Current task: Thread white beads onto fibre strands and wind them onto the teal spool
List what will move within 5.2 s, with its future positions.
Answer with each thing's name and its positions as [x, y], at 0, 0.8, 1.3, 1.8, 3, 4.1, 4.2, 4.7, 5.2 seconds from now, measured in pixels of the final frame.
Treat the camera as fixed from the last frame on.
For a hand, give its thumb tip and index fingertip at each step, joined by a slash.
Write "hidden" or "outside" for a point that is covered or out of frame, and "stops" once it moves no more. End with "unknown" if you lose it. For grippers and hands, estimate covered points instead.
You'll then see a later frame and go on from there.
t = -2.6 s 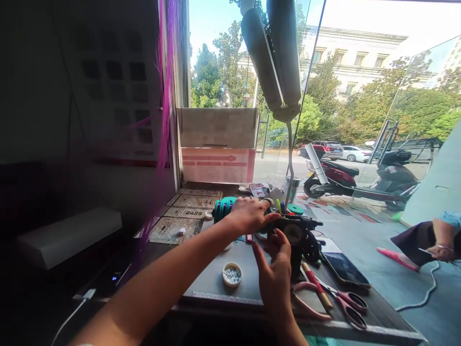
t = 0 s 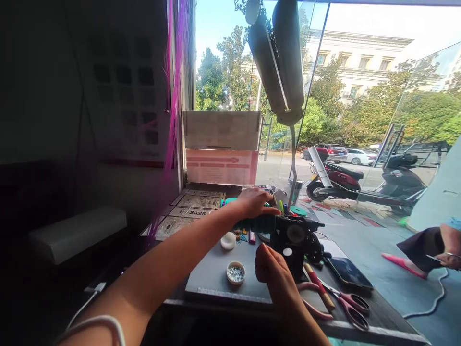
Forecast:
left hand: [283, 210]/[271, 204] [281, 209]/[270, 205] [277, 219]/[270, 203] [270, 220]/[265, 205] [268, 219]/[262, 206] [269, 217]/[261, 206] [269, 217]/[261, 206] [269, 210]/[260, 205] [267, 209]/[260, 207]
right hand: [261, 240]/[263, 260] [259, 232]/[258, 247] [261, 227]/[261, 240] unknown

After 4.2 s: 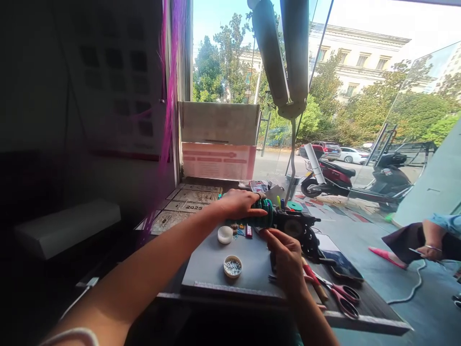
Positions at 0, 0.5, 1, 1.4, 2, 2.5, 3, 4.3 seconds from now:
left hand: [268, 213]/[260, 202] [268, 207]/[259, 201] [267, 206]/[259, 203] stops
right hand: [262, 231]/[260, 235] [285, 225]/[283, 227] [264, 222]/[259, 220] [275, 219]/[273, 220] [262, 213]/[260, 208] [269, 211]/[266, 211] [265, 215]/[260, 215] [262, 211]/[257, 212]

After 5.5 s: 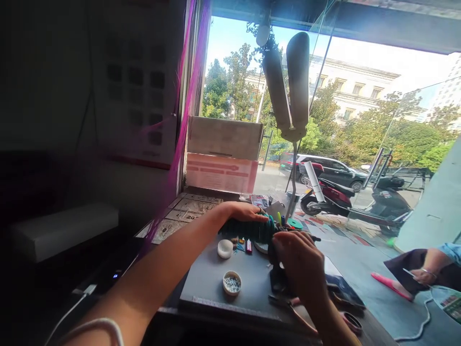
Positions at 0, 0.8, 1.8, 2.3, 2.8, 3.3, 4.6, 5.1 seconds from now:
left hand: [270, 222]/[261, 221] [268, 220]/[261, 220] [220, 214]/[222, 216] [245, 218]/[252, 206] [242, 219]/[248, 209] [240, 226]/[249, 207] [244, 219]/[245, 213] [247, 211]/[246, 210]
right hand: [275, 243]/[275, 244] [250, 238]/[248, 243] [335, 264]/[333, 265] [268, 228]/[266, 230] [256, 227]/[251, 225] [248, 193]/[248, 200] [271, 286]/[265, 286] [292, 241]/[290, 237]

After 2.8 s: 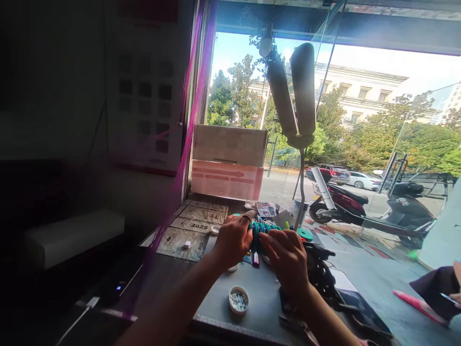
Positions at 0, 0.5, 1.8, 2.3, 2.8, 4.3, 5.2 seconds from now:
left hand: [249, 231]/[255, 220] [247, 239]/[256, 218] [251, 230]/[252, 224] [254, 222]/[253, 220] [255, 222]/[256, 216] [254, 220]/[254, 216] [264, 228]/[276, 212]
right hand: [264, 240]/[259, 238] [255, 204]/[255, 210] [283, 311]/[276, 310] [304, 257]/[302, 252] [285, 241]/[280, 243] [276, 245]/[273, 250] [273, 255]/[269, 258]

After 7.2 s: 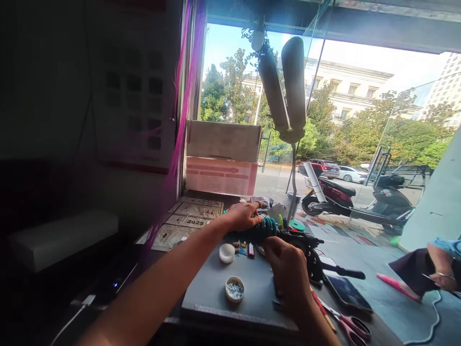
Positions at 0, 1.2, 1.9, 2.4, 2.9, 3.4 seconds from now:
black winder crank handle: [351, 273] [349, 270] [335, 270] [328, 270] [335, 275] [335, 275]
left hand: [262, 219]/[263, 210] [221, 212]/[225, 212] [227, 211]/[226, 207] [225, 208]/[224, 207] [268, 222]/[271, 212] [268, 221]/[269, 210]
right hand: [263, 242]/[260, 249] [354, 261]/[353, 272] unknown

